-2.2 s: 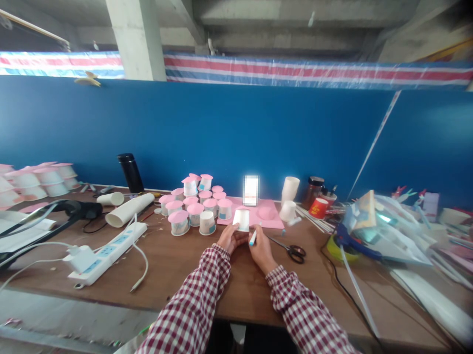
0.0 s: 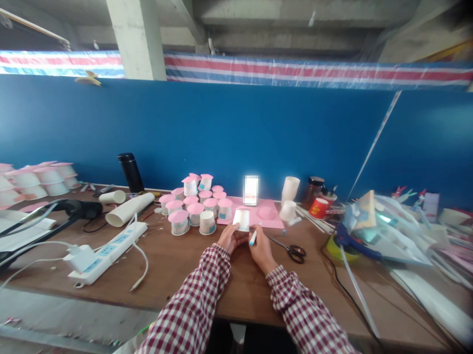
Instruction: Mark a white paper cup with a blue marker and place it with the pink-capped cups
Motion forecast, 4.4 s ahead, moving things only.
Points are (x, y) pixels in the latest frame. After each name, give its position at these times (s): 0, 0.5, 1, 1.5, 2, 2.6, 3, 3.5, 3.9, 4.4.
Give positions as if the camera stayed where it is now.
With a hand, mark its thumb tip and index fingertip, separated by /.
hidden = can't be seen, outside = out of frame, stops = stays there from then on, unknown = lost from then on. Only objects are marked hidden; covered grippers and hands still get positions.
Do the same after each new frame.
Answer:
blue and white marker: (253, 238) (253, 238) (253, 238) (253, 238) (253, 238) (253, 238) (253, 238) (253, 237) (263, 226) (264, 227)
right hand: (251, 234)/(250, 228) (251, 234)/(250, 228) (251, 234)/(250, 228) (251, 234)/(250, 228) (251, 233)/(250, 228) (251, 234)/(249, 228) (251, 234)/(249, 228) (251, 232)/(250, 227) (258, 223)/(260, 217) (256, 225)/(260, 219)

